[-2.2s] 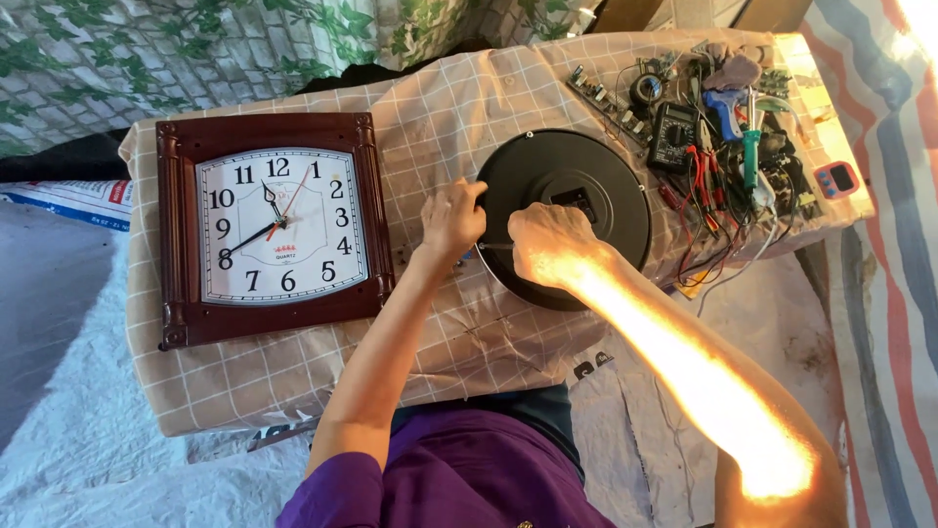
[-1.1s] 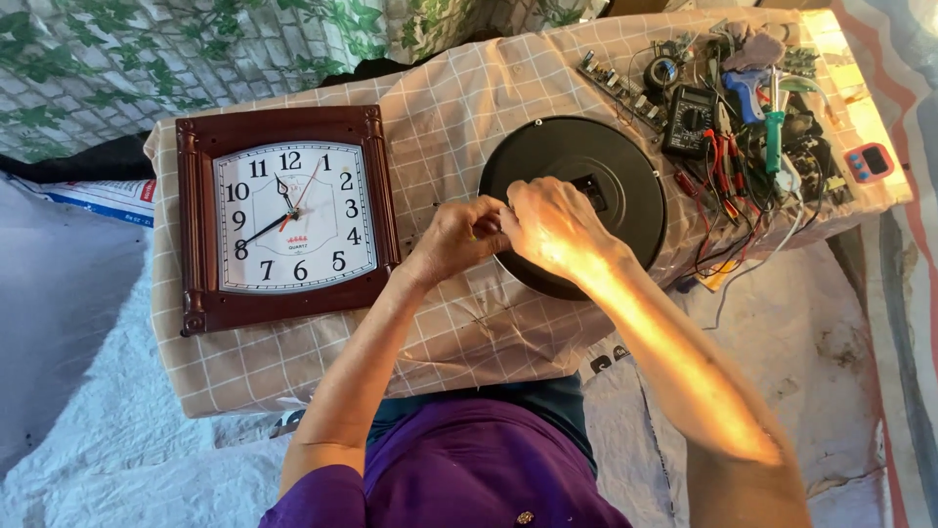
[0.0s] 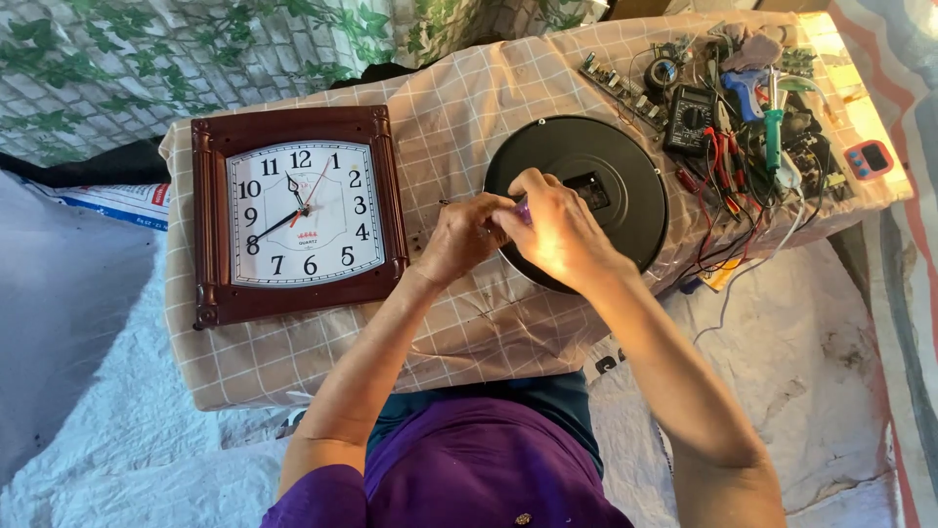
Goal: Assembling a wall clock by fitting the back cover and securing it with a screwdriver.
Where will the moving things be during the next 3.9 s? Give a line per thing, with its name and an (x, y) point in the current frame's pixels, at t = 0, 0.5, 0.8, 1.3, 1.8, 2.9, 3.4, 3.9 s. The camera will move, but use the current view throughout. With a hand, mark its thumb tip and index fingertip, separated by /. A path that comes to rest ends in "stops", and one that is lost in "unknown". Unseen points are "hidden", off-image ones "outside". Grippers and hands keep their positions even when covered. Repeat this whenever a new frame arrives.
round black wall clock: (576, 204) (576, 204) (576, 204) (576, 204) (576, 204) (559, 198) (543, 203) (542, 196)
purple-handled screwdriver: (517, 213) (515, 208) (512, 218) (515, 211) (592, 246) (715, 325) (712, 322) (720, 318)
yellow and blue battery: hidden hidden hidden hidden (472, 226) (443, 199) hidden hidden
left hand: (520, 227)/(515, 218) (512, 227)/(499, 226) (511, 232)/(510, 220) (519, 229)/(509, 227) (501, 262)/(493, 244) (471, 225)/(461, 220) (450, 202)/(443, 188) (457, 177)/(451, 175)
right hand: (502, 215)/(515, 199) (498, 207)/(512, 198) (498, 229)/(501, 206) (496, 211)/(515, 203) (598, 245)/(606, 240) (747, 329)/(743, 326) (746, 330)/(741, 325) (753, 326)/(749, 322)

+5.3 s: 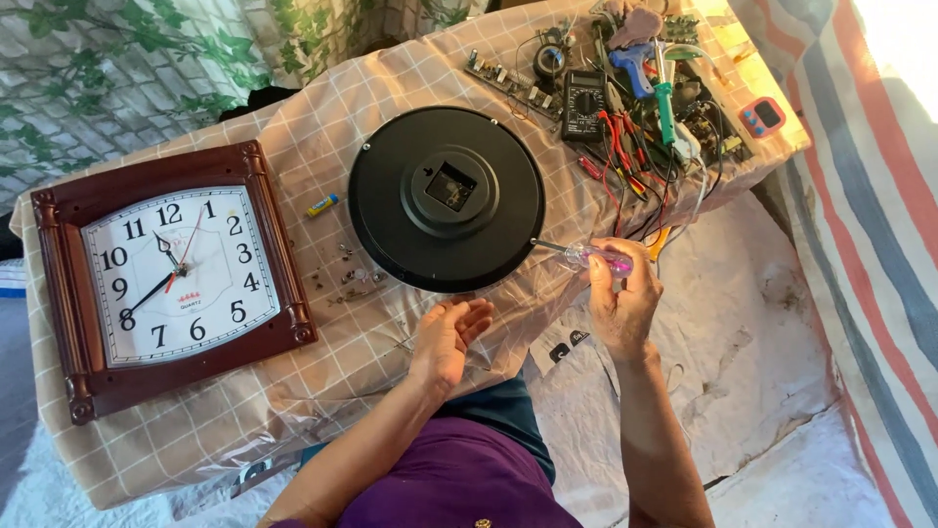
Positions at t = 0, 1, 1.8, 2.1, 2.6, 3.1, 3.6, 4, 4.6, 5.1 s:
round black wall clock: (446, 198) (445, 198) (428, 194) stops
purple-handled screwdriver: (585, 257) (578, 229) (554, 217) (548, 220) (539, 226) (537, 227) (540, 223) (540, 224) (534, 230) (530, 233)
left hand: (466, 300)/(466, 297) (425, 288)/(423, 288) (418, 304)/(417, 298) (521, 260)/(511, 221) (540, 249)/(531, 239) (540, 247)/(537, 225) (547, 247)/(540, 227) (549, 251)/(547, 222) (553, 251)/(542, 232) (549, 257)/(545, 220)
right hand: (592, 253)/(601, 249) (562, 217)/(579, 222) (516, 212)/(548, 215) (511, 208)/(556, 221) (524, 218)/(541, 208) (534, 222)/(537, 201) (529, 221)/(542, 212) (524, 217)/(560, 218) (525, 219)/(550, 216) (530, 228)/(533, 214)

